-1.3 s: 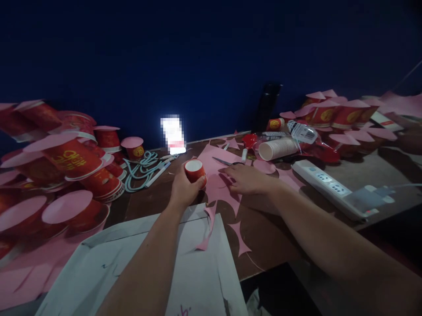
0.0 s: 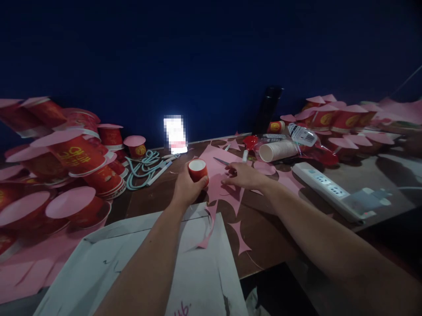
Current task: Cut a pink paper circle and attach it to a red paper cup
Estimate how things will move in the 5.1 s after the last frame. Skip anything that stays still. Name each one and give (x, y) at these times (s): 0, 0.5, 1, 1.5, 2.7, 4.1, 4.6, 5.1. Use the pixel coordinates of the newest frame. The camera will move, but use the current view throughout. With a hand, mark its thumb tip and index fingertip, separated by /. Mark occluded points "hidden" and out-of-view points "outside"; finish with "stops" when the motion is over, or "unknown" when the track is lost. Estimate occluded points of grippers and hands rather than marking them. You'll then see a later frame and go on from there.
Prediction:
red paper cup: (198, 172) (203, 174) (203, 175) (203, 176) (203, 175) (203, 182) stops
pink paper circle: (218, 180) (219, 180) (220, 182) (219, 182) (221, 182) (205, 164) (202, 168) (203, 169)
left hand: (206, 176)/(196, 162) (210, 180)/(200, 165) (210, 180)/(200, 165) (209, 180)/(200, 165) (210, 180)/(201, 165) (192, 162)/(196, 164) unknown
right hand: (222, 182)/(225, 170) (221, 191)/(225, 172) (219, 192)/(224, 175) (219, 192)/(225, 177) (220, 188)/(224, 177) (214, 158)/(219, 165) (211, 162)/(216, 171) (210, 164)/(215, 171)

